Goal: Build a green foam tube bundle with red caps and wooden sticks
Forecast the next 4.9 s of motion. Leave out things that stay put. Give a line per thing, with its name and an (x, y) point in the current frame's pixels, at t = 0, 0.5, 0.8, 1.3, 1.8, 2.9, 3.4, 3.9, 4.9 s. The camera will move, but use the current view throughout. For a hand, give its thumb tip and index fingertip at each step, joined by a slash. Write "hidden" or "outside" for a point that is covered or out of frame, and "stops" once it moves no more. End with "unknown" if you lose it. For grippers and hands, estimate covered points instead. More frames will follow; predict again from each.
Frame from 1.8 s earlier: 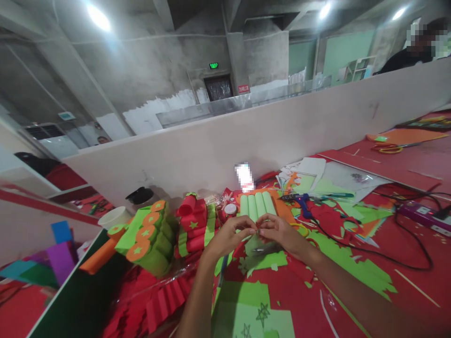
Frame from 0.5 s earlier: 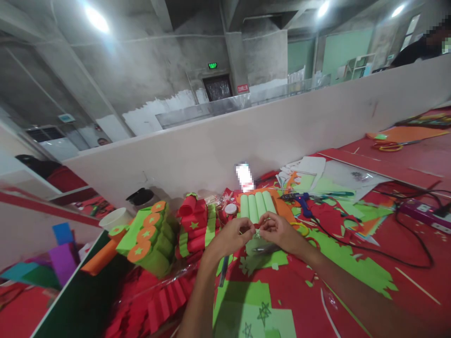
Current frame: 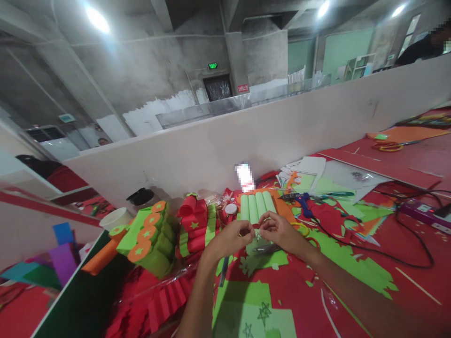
blue hot glue gun: (300, 200) (300, 200) (300, 200) (300, 200) (301, 198) (313, 183) (316, 182) (339, 177) (276, 219)
small green foam star: (256, 233) (257, 233) (257, 232) (249, 228) (247, 224) (246, 224) stops
left hand: (252, 237)/(254, 240) (251, 237)/(254, 240) (251, 234)/(253, 238) (245, 229)/(246, 233) (244, 226)/(243, 230) (242, 226)/(242, 230) (243, 226)/(242, 231) (241, 227)/(241, 231) (242, 221)/(241, 225)
right hand: (260, 233)/(261, 225) (260, 233)/(261, 226) (260, 231)/(261, 224) (286, 204)/(288, 204) (301, 207)/(310, 213) (306, 194)/(310, 197) (309, 198)/(312, 194) (320, 185)/(325, 184) (276, 228)/(275, 225)

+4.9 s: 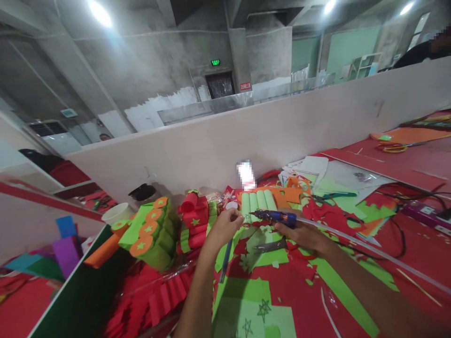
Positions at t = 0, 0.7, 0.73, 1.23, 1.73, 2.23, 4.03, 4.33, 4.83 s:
blue hot glue gun: (278, 218) (275, 222) (275, 222) (274, 222) (275, 222) (275, 223) hidden (294, 189) (307, 208)

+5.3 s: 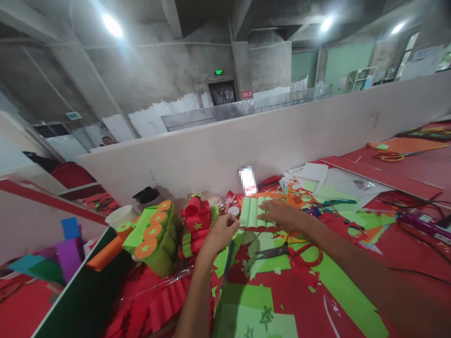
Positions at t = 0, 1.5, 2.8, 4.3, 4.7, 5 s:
small green foam star: (241, 223) hidden (230, 210) (243, 205) stops
left hand: (238, 225)/(238, 228) (224, 211)/(224, 212) (231, 215)/(230, 219) (238, 218)/(244, 206) (237, 220)/(242, 206) (235, 220)/(239, 211)
right hand: (279, 222)/(259, 219) (258, 228)/(244, 206) (258, 234)/(242, 212) (273, 222)/(254, 201) (273, 221)/(255, 201) (276, 219)/(256, 201)

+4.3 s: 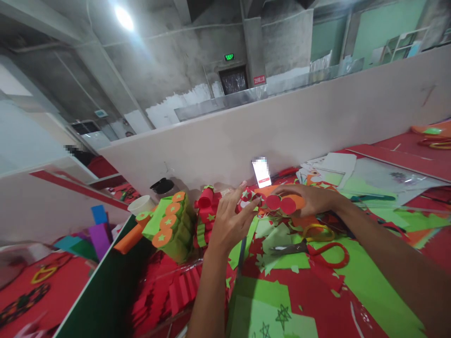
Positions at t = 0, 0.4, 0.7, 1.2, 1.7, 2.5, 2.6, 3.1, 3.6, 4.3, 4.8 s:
left hand: (252, 213)/(259, 200) (252, 215)/(257, 201) (249, 215)/(254, 206) (246, 212)/(253, 206) (245, 212)/(258, 205) (247, 212)/(251, 210) (247, 212)/(250, 211) (251, 214)/(249, 217) (259, 229)/(259, 234) (248, 233)/(250, 238) (246, 230)/(250, 233)

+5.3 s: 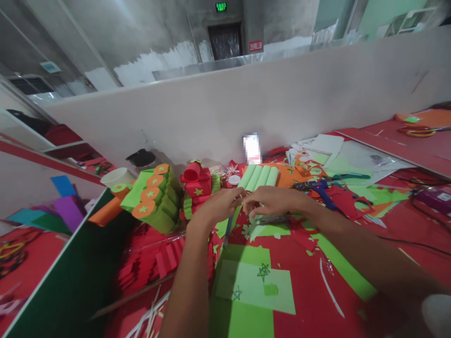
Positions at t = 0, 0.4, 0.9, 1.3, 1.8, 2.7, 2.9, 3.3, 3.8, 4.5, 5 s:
small green foam star with pen outline: (245, 202) (250, 193) (252, 188) (250, 186) (250, 189) (251, 189) (251, 189) (252, 188) (251, 189) (247, 195) (249, 193)
left hand: (239, 200)/(244, 203) (251, 199)/(253, 197) (250, 197)/(253, 195) (250, 194)/(252, 189) (249, 193)/(248, 196) (250, 199)/(250, 202) (249, 198)/(250, 200) (252, 196)/(251, 200) (251, 197)/(250, 201) (244, 196)/(244, 199) (246, 196)/(246, 199)
right hand: (254, 215)/(250, 217) (254, 203)/(256, 195) (254, 198)/(253, 189) (255, 192)/(251, 182) (256, 196)/(251, 186) (257, 195)/(251, 186) (257, 194)/(251, 186) (257, 195)/(251, 187) (257, 196)/(249, 187) (285, 176)/(283, 173) (316, 193)/(331, 200)

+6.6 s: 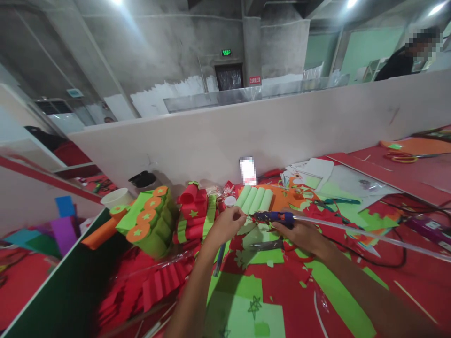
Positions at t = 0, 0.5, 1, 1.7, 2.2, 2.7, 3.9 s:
blue hot glue gun: (278, 218) (278, 217) (276, 219) (276, 220) (277, 220) (277, 220) (288, 210)
right hand: (276, 223)/(278, 224) (275, 222)/(279, 224) (274, 224)/(280, 227) (274, 225)/(281, 227) (274, 225)/(282, 227) (274, 225)/(280, 227) (284, 218)/(286, 224)

